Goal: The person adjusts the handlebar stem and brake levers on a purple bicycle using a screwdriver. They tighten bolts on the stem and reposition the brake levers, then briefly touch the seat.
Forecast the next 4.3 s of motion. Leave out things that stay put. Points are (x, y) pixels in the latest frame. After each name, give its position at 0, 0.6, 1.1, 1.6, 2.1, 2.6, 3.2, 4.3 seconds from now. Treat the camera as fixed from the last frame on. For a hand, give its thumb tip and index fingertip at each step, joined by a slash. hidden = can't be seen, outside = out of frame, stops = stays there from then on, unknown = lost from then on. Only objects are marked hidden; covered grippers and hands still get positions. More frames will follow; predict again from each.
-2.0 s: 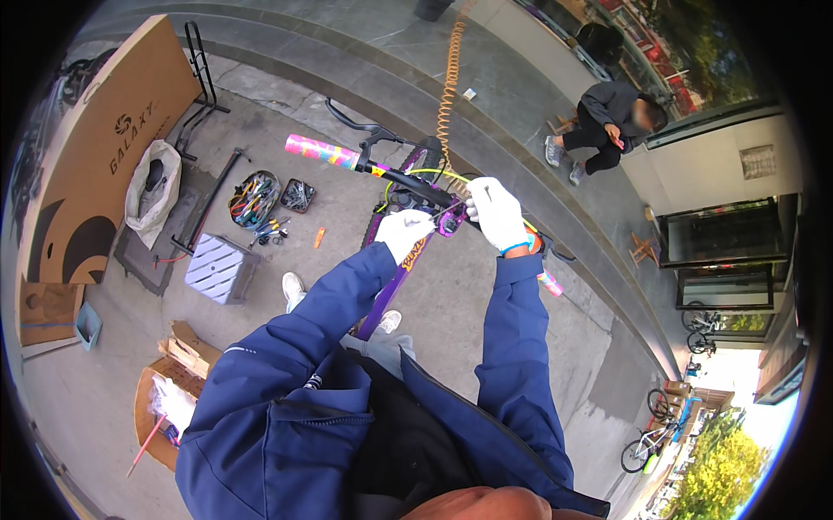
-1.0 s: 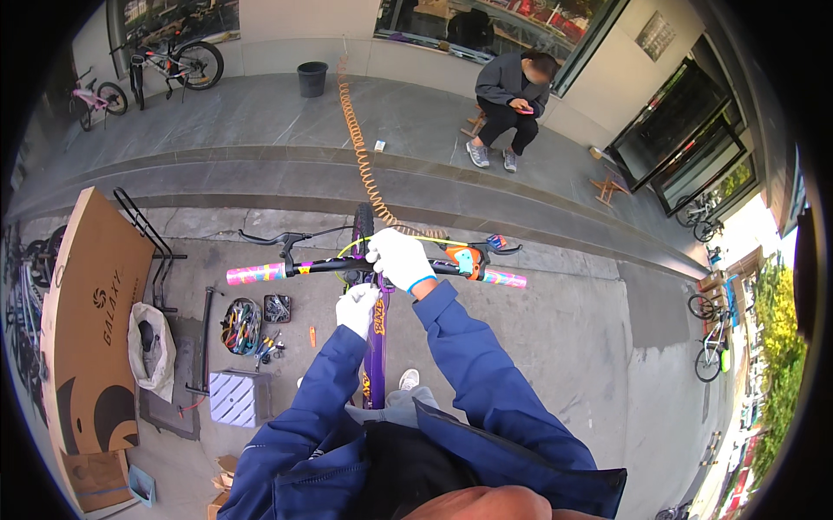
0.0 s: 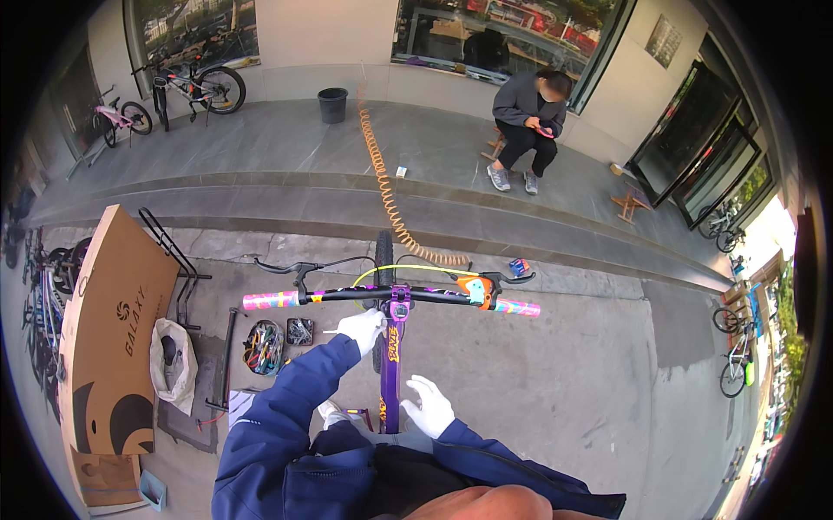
long silver hex key: (338, 331) (369, 330) (386, 319) (390, 302) (388, 305) (383, 322) (394, 353) (381, 326)
left hand: (382, 329)/(379, 325) (375, 328)/(372, 329) (379, 325)/(378, 315) (391, 317)/(391, 312) (392, 317)/(391, 313) (391, 321)/(392, 314) (399, 356)/(403, 359) (388, 329)/(388, 330)
right hand: (405, 402)/(410, 381) (391, 375)/(396, 358) (408, 319)/(412, 316) (391, 281)/(393, 269) (396, 282)/(388, 285) (391, 325)/(383, 319) (417, 386)/(418, 365) (384, 374)/(394, 352)

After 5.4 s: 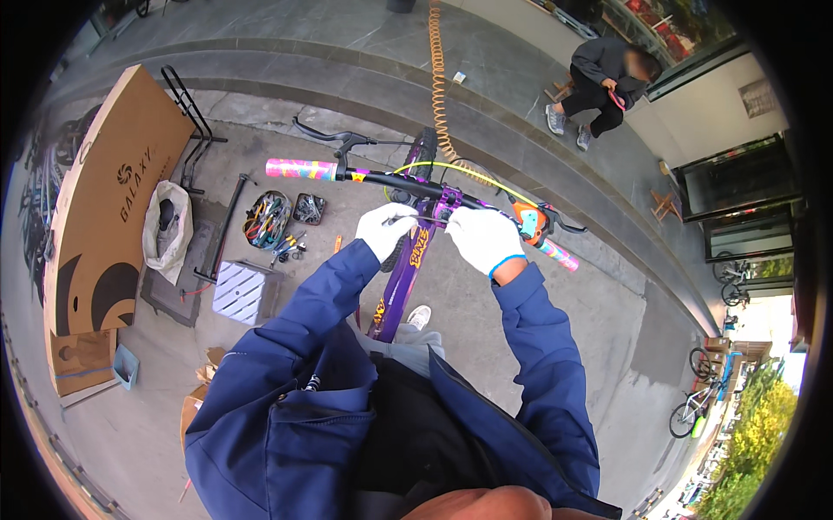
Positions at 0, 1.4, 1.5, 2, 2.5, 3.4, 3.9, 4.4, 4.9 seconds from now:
long silver hex key: (426, 218) (413, 226) (411, 225) (415, 237) (457, 236) (439, 232) (440, 240) (445, 243) (455, 239)
left hand: (410, 223)/(413, 213) (424, 229)/(427, 220) (420, 228)/(424, 218) (403, 235)/(402, 228) (325, 176)/(340, 162) (301, 142)/(293, 142) stops
right hand: (452, 231)/(454, 227) (407, 248)/(406, 239) (411, 243)/(408, 233) (436, 259)/(433, 247) (450, 240)/(450, 235) (442, 236)/(441, 230) (414, 249)/(426, 247) (424, 246)/(419, 253) (457, 241)/(453, 236)

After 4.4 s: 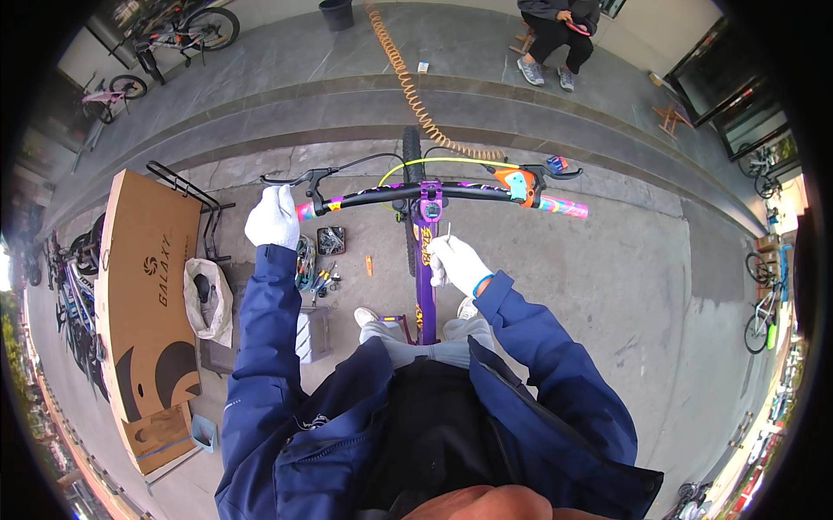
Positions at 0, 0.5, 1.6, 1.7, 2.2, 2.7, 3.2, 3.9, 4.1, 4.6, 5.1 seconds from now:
long silver hex key: (449, 234) (457, 227) (516, 240) (513, 244) (450, 244) (498, 231) (512, 233) (523, 217) (551, 212) (497, 236) (416, 272)
left hand: (286, 188)/(281, 192) (281, 190)/(277, 193) (278, 191)/(275, 194) (277, 191)/(275, 194) (423, 251)/(431, 235) (433, 267)/(442, 260) (429, 275)/(440, 270) (290, 192)/(293, 185) (295, 188)/(296, 182) (295, 188)/(295, 183) (367, 220)/(394, 211)
right hand: (429, 244)/(429, 252) (459, 228)/(455, 224) (530, 210)/(526, 211) (528, 217)/(522, 217) (453, 249)/(452, 239) (514, 205)/(512, 205) (516, 202)/(519, 207) (522, 239)/(525, 238) (565, 223)/(565, 218) (480, 167)/(457, 138) (430, 293)/(429, 262)

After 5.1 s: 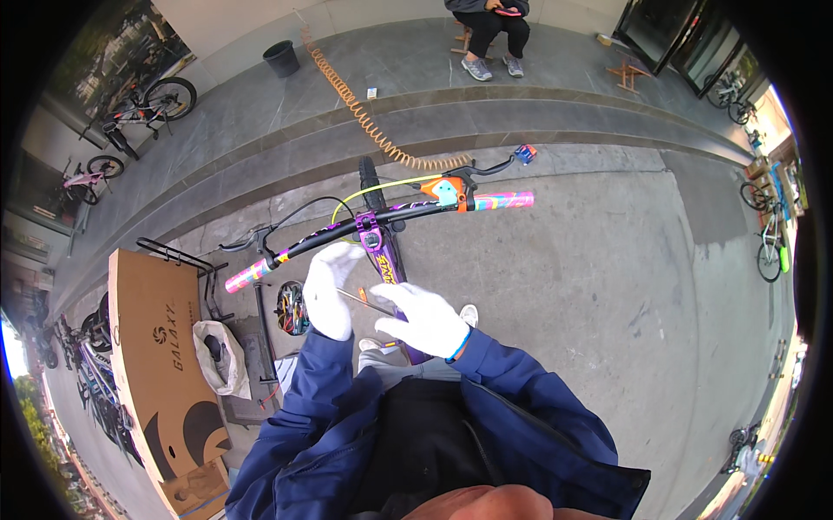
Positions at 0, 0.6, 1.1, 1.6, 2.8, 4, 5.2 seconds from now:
long silver hex key: (366, 303) (493, 281) (484, 200) (455, 156) (448, 154) (471, 168) (485, 179)
left hand: (311, 265)/(338, 250) (440, 280)/(459, 277) (449, 169)/(442, 149) (461, 191)/(445, 190) (458, 190)/(447, 187) (456, 191)/(450, 190) (458, 185)/(442, 187)
right hand: (383, 320)/(377, 290) (459, 289)/(456, 279) (479, 220)/(478, 212) (449, 194)/(441, 190) (444, 197)/(436, 188) (441, 199)/(433, 191) (527, 193)/(496, 173)

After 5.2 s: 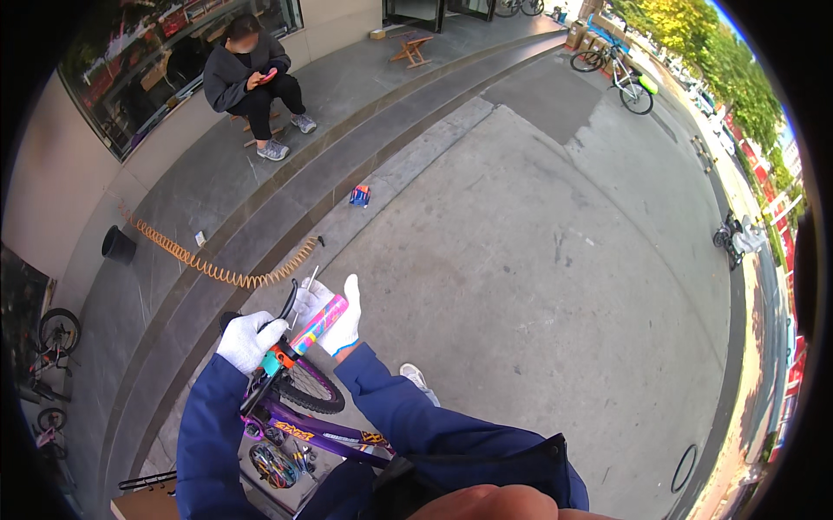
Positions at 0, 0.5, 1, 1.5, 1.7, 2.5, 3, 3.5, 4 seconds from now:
long silver hex key: (306, 295) (319, 306) (339, 338) (326, 343) (324, 344) (328, 350) (327, 351) (328, 350) (337, 347)
left hand: (283, 326)/(276, 333) (282, 322)/(274, 331) (288, 318)/(278, 328) (293, 324)/(291, 331) (295, 325)/(297, 328) (293, 318)/(301, 339) (293, 315)/(301, 341) (277, 312)/(290, 327) (172, 444)/(154, 426)
right hand: (354, 274)/(311, 283) (337, 273)/(328, 294) (360, 325)/(352, 326) (334, 346)/(335, 351) (330, 348)/(336, 356) (336, 357)/(348, 357) (337, 355)/(345, 355) (335, 355)/(341, 351) (357, 321)/(354, 291)

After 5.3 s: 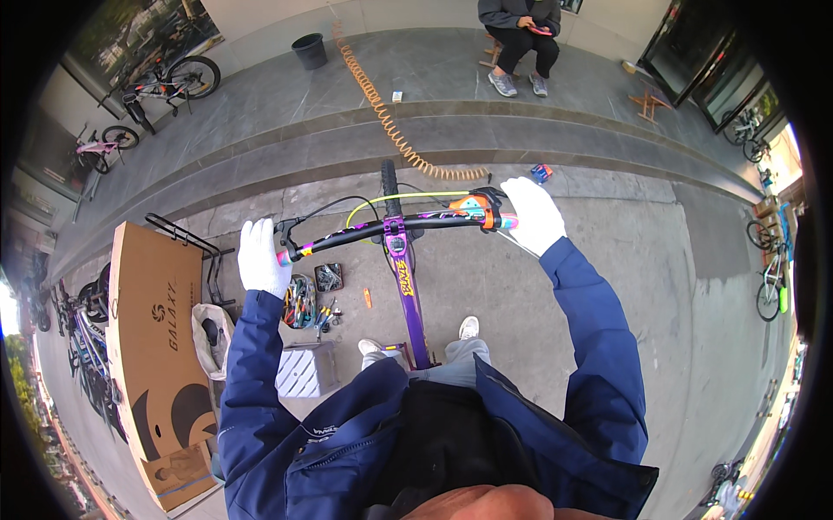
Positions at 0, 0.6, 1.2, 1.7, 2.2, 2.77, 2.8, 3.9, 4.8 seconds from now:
long silver hex key: (517, 243) (517, 243) (517, 243) (515, 243) (520, 233) (497, 193) (496, 195) hidden hidden
left hand: (279, 254)/(268, 220) (280, 255)/(268, 221) (345, 236)/(343, 214) (421, 236)/(411, 220) (422, 239)/(416, 223) (430, 249)/(419, 228) (431, 248)/(419, 227) (431, 245)/(418, 229) (434, 237)/(433, 204)
right hand: (504, 217)/(507, 187) (505, 217)/(505, 187) (566, 248)/(561, 237) (534, 255)/(519, 249) (545, 233)/(524, 231) (535, 192)/(514, 205) (527, 187)/(509, 200) (456, 176)/(458, 181) (500, 249)/(496, 250)

